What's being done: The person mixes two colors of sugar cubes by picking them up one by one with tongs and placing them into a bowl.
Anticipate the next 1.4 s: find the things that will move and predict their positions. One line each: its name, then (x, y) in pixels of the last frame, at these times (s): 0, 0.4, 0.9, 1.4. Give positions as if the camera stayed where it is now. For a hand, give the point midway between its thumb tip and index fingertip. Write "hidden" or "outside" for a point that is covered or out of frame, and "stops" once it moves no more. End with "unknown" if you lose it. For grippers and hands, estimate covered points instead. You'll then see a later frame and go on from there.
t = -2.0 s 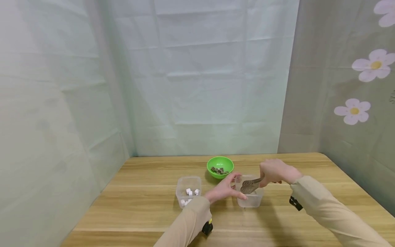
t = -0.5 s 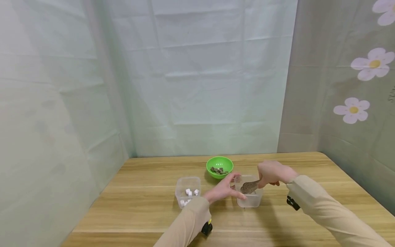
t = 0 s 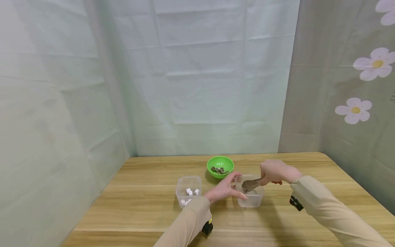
metal tongs: (256, 183) (261, 179) (264, 170) (260, 163)
brown sugar cube: hidden (248, 186) (250, 176) (247, 168)
right hand: (260, 185) (268, 182) (269, 176) (263, 169)

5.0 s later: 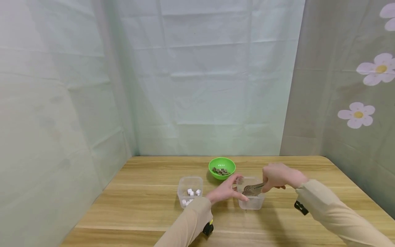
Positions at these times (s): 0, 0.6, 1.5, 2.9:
metal tongs: (257, 187) (257, 190) (265, 178) (245, 161)
brown sugar cube: hidden hidden (251, 184) (232, 165)
right hand: (262, 192) (260, 194) (274, 182) (246, 165)

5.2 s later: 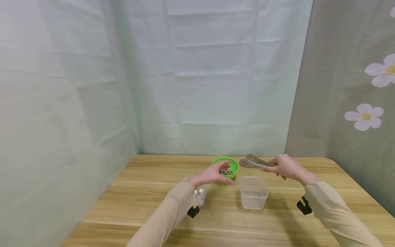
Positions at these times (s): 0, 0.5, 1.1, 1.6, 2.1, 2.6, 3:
metal tongs: (258, 163) (248, 167) (237, 173) (228, 172) (222, 173) (214, 176) (207, 180)
left hand: (226, 172) (207, 166) (185, 173) (181, 183) (183, 185) stops
right hand: (263, 172) (251, 176) (238, 180) (229, 179) (224, 180) (216, 182) (210, 183)

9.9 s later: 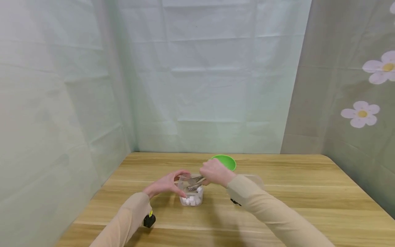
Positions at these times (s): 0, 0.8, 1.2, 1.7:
metal tongs: (197, 181) (198, 180) (200, 180) (204, 176)
right hand: (200, 181) (200, 181) (203, 182) (211, 180)

